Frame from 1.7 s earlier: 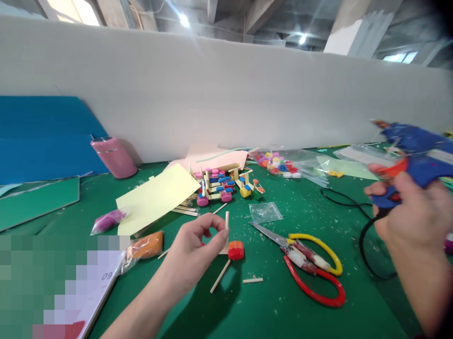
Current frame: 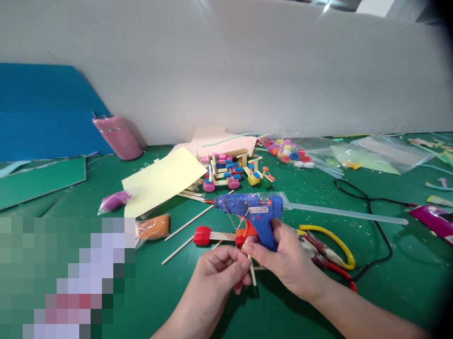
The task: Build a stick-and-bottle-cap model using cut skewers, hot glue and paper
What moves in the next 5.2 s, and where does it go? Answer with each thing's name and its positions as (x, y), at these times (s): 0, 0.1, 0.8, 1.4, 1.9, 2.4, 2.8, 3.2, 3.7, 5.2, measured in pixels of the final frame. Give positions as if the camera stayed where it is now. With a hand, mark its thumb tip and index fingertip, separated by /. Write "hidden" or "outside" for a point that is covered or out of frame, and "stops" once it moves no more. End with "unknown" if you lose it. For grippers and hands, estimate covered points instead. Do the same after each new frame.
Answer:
blue hot glue gun: (253, 210) (253, 210) (256, 208) (256, 208) (259, 208) (285, 195) (286, 211) (285, 217) stops
short wooden stick: (253, 270) (252, 270) (251, 267) (250, 267) (234, 254) (219, 241) (220, 239) (225, 242) (228, 245) (229, 248)
right hand: (245, 246)/(248, 231) (245, 246)/(248, 231) (244, 240)/(251, 235) (244, 239)/(250, 236) (251, 226)/(251, 231) (282, 213)/(276, 215) (287, 228)/(292, 239) (286, 237)/(282, 243) (287, 240)/(278, 241) (288, 241)/(284, 247)

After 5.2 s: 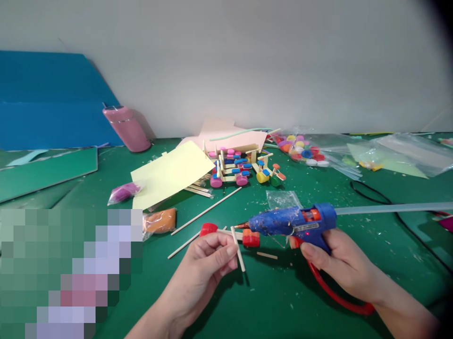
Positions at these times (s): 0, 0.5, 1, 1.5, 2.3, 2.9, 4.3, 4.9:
blue hot glue gun: (299, 223) (300, 226) (299, 226) (299, 229) (299, 230) (298, 231) (297, 236) (297, 236)
short wooden stick: (238, 249) (237, 248) (236, 247) (235, 246) (233, 243) (231, 241) (224, 236) (222, 234)
left hand: (239, 243)/(236, 253) (237, 243)/(235, 251) (237, 244)/(236, 251) (236, 241)/(233, 251) (235, 240)/(230, 248) (232, 237)/(229, 247) (224, 233)/(222, 241) (223, 231)/(221, 239)
right hand: (302, 246)/(296, 252) (302, 248)/(296, 253) (302, 248)/(296, 255) (301, 251)/(295, 257) (301, 252)/(296, 256) (302, 254)/(297, 257) (301, 258)/(307, 271) (299, 258)/(309, 271)

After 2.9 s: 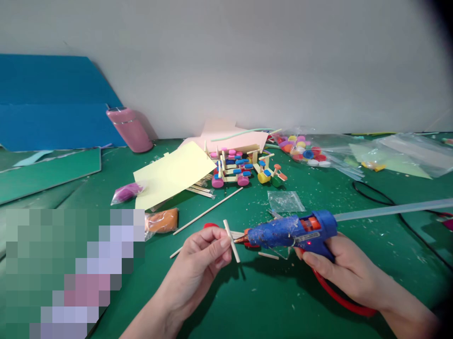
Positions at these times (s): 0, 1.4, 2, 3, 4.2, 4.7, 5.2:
blue hot glue gun: (299, 232) (298, 236) (298, 236) hidden (339, 208) stops
short wooden stick: (232, 241) (225, 236) (224, 234) (229, 239) (204, 222) (201, 219) (214, 228)
short wooden stick: hidden hidden hidden hidden (220, 250) (222, 276) (247, 260)
left hand: (233, 237)/(230, 247) (226, 233)/(224, 241) (225, 231)/(222, 238) (230, 234)/(227, 242) (206, 223)/(201, 231) (203, 220)/(199, 227) (216, 228)/(213, 233)
right hand: (303, 254)/(299, 258) (302, 259)/(308, 271) (301, 259)/(310, 271) unknown

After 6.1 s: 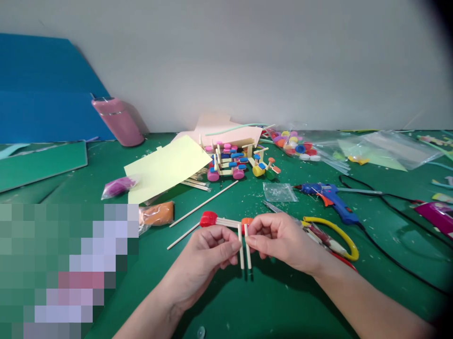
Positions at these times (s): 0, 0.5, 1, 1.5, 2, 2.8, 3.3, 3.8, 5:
short wooden stick: (248, 246) (247, 248) (247, 250) (247, 249) (247, 250) (246, 250) (245, 247) (240, 240) (242, 243)

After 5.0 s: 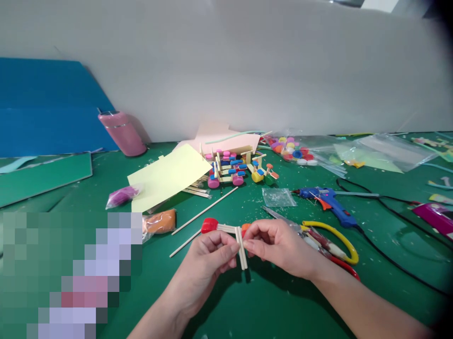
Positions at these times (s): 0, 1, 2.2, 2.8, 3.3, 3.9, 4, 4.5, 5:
short wooden stick: (239, 248) (242, 250) (241, 245) (239, 244) (239, 245) (237, 242) (225, 230) (194, 200) (205, 208)
short wooden stick: (243, 248) (245, 250) (244, 245) (242, 244) (243, 245) (240, 242) (228, 229) (196, 198) (208, 207)
short wooden stick: hidden hidden hidden hidden hidden hidden hidden (213, 242) (224, 279)
left hand: (242, 242)/(237, 251) (244, 246)/(239, 256) (244, 243)/(240, 255) (243, 242)/(237, 253) (243, 243)/(239, 255) (239, 239)/(234, 248) (229, 230)/(225, 240) (200, 202)/(191, 210) (210, 211)/(204, 217)
right hand: (242, 249)/(246, 250) (243, 243)/(248, 251) (243, 239)/(245, 246) (241, 243)/(244, 249) (241, 244)/(245, 252) (244, 236)/(245, 245) (251, 224)/(248, 232) (225, 247)/(220, 246) (238, 287)/(239, 287)

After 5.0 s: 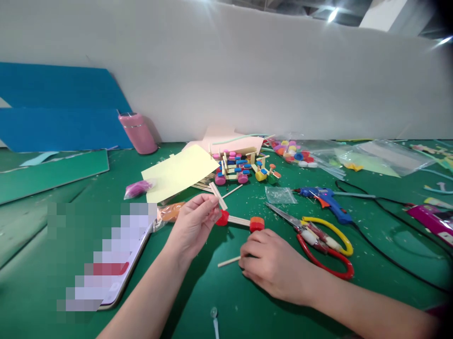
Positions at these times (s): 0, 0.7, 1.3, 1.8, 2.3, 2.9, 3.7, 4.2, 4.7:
blue hot glue gun: (323, 198) (323, 198) (323, 198) (327, 194) (294, 188) (284, 200) (286, 202) stops
short wooden stick: (217, 196) (233, 214) (236, 218) (236, 218) (234, 218) (233, 218) (236, 222) stops
short wooden stick: (219, 195) (235, 213) (238, 217) (239, 218) (236, 217) (236, 218) (239, 222) stops
short wooden stick: (231, 261) (237, 264) (241, 263) stops
left hand: (221, 198)/(215, 204) (235, 215)/(232, 222) (239, 218)/(235, 224) (238, 219)/(235, 226) (236, 217)/(233, 224) (236, 217)/(232, 224) (238, 221)/(234, 229) stops
right hand: (243, 267)/(243, 269) (249, 267)/(247, 271) (317, 207)/(317, 203) (330, 205)/(333, 207) (299, 205)/(297, 201) (291, 218)/(290, 218) (292, 222)/(297, 228) (293, 222)/(284, 214) (292, 223)/(287, 221)

